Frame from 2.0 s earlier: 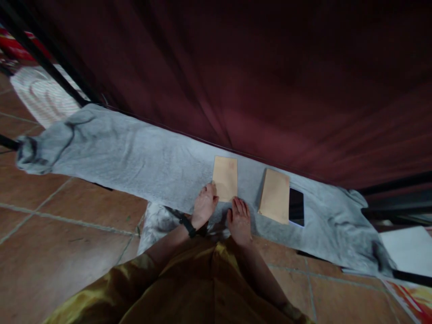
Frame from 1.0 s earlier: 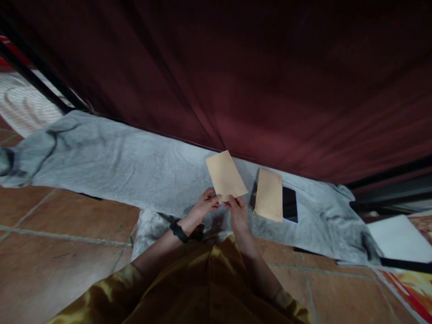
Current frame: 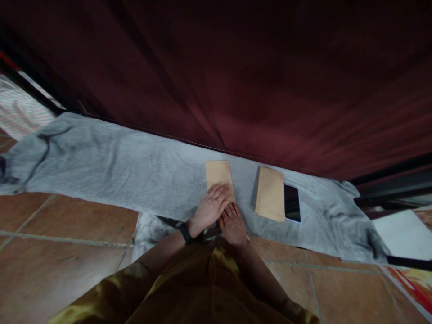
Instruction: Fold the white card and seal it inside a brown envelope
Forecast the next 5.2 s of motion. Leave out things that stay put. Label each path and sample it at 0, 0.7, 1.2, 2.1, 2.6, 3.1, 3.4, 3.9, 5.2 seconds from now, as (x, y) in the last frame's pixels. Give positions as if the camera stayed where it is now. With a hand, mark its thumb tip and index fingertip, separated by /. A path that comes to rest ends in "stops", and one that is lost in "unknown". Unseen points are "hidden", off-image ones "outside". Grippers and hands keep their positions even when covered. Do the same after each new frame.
left hand: (227, 202)/(229, 193) (227, 180)/(227, 169) (224, 212)/(227, 194) (216, 229)/(214, 207) (221, 228)/(222, 210) (219, 227)/(218, 211) (221, 224)/(222, 209) (217, 226)/(216, 210) (217, 201)/(217, 205)
right hand: (219, 217)/(217, 206) (217, 216)/(216, 203) (218, 217)/(218, 204) (230, 219)/(232, 205) (223, 217)/(222, 206) (233, 216)/(234, 204) (226, 217)/(226, 205) (234, 213)/(234, 202) (226, 202)/(221, 205)

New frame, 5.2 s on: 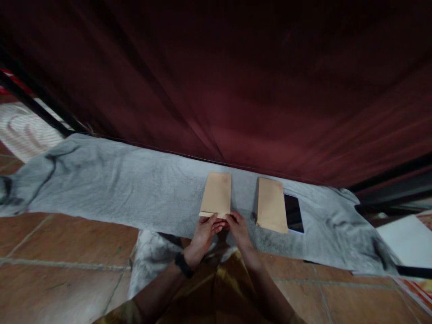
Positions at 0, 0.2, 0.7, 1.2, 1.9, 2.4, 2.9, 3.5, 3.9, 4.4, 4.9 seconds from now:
brown paper envelope: (217, 194) (219, 193) (220, 195) (219, 193) (219, 193) (219, 193) (219, 193) (219, 193) (221, 193) (230, 194) (242, 191)
left hand: (219, 214)/(219, 218) (220, 222)/(222, 227) (226, 242)/(224, 219) (225, 239)/(222, 217) (221, 240)/(221, 218) (218, 241)/(214, 218) (214, 239)/(207, 217) (211, 232)/(208, 217) (213, 212)/(206, 202) (232, 215)/(226, 210) (238, 219)/(233, 219)
right hand: (227, 215)/(223, 218) (230, 214)/(227, 214) (232, 217)/(229, 214) (234, 216)/(231, 213) (223, 231)/(224, 217) (230, 231)/(231, 217) (228, 229)/(230, 215) (225, 230)/(227, 216) (224, 229)/(227, 215) (229, 221)/(231, 208) (239, 214)/(234, 215)

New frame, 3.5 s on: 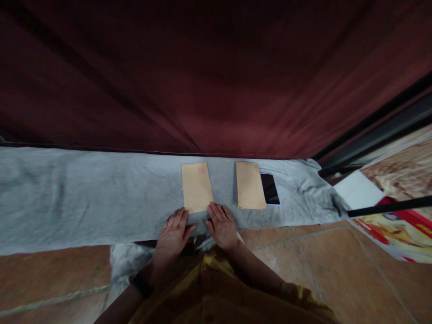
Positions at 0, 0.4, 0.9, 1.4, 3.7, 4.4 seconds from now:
brown paper envelope: (197, 186) (200, 185) (208, 185) (219, 180) (254, 184) (253, 185)
smartphone in a lilac case: (269, 189) (269, 189) (269, 189) (269, 189) (271, 188) (293, 194)
left hand: (195, 226)/(191, 212) (194, 206)/(187, 197) (212, 205)/(206, 201) (219, 208)/(216, 208) (245, 196)/(240, 189) (238, 195)/(233, 189)
right hand: (210, 220)/(210, 207) (208, 220)/(210, 205) (212, 211)/(212, 198) (220, 202)/(215, 204) (282, 192)/(280, 196) (305, 200)/(298, 198)

